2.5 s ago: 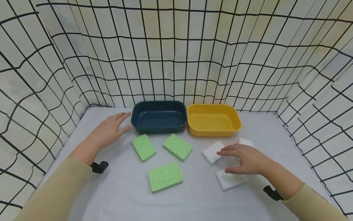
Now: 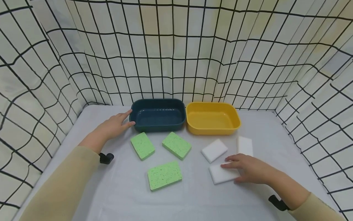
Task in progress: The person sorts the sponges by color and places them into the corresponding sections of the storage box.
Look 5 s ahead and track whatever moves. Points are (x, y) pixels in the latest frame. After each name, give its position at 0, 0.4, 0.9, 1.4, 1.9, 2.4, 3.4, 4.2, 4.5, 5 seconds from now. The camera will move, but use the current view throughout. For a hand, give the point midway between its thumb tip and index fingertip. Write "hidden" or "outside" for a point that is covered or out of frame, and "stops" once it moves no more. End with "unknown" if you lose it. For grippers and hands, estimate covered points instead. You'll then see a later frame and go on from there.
white sponge: (224, 173) (223, 172) (220, 165) (214, 153) (209, 142) (202, 137) (188, 124) (171, 114) (166, 113) (157, 115)
right hand: (220, 173) (221, 172) (218, 166) (212, 156) (206, 144) (201, 139) (187, 125) (170, 115) (163, 113) (154, 115)

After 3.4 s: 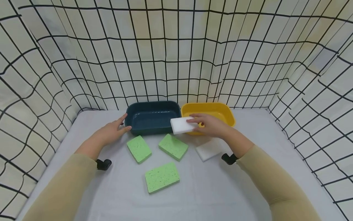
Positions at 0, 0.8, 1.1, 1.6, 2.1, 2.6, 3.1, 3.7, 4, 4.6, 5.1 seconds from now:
white sponge: (184, 125) (167, 116) (161, 115) (153, 118) (149, 121) stops
right hand: (183, 127) (165, 117) (159, 116) (150, 118) (148, 119) (146, 117) (146, 117) (150, 115) (156, 116) (178, 128) (204, 138)

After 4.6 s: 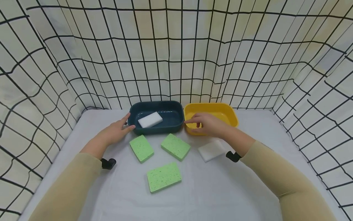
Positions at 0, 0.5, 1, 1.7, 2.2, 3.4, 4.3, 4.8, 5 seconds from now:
white sponge: (212, 150) (212, 150) (212, 150) (213, 150) (212, 150) (208, 149) (192, 128) (177, 116) (173, 116)
right hand: (181, 128) (207, 138) (214, 142) (210, 149) (208, 150) (206, 148) (190, 128) (175, 117) (172, 116)

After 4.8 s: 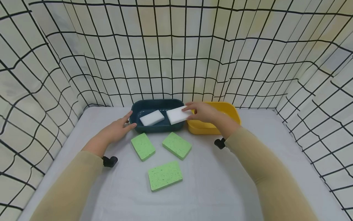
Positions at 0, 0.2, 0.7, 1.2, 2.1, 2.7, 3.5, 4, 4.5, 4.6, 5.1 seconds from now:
white sponge: (179, 115) (175, 114) (170, 117) stops
right hand: (177, 115) (174, 114) (168, 117) (168, 119) (165, 117) (164, 113) (175, 115) (200, 125) (230, 138) (233, 139) (239, 142)

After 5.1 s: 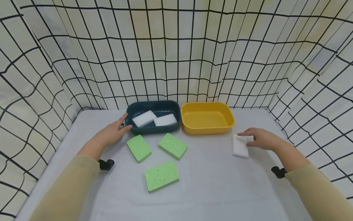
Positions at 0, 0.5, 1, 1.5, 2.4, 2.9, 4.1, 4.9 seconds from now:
white sponge: (240, 146) (241, 146) (240, 147) (236, 149) (234, 149) (233, 149) (221, 139) (182, 117)
right hand: (234, 140) (234, 140) (233, 142) (232, 147) (229, 148) (230, 148) (220, 139) (181, 118)

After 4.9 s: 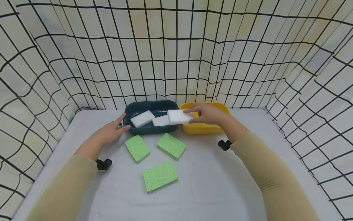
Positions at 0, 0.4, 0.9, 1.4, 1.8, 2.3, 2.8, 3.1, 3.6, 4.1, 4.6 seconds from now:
white sponge: (180, 117) (162, 114) (152, 117) (149, 118) stops
right hand: (179, 118) (161, 115) (150, 117) (147, 118) (146, 118) (146, 113) (152, 112) (160, 111) (180, 109) (208, 112) (223, 118)

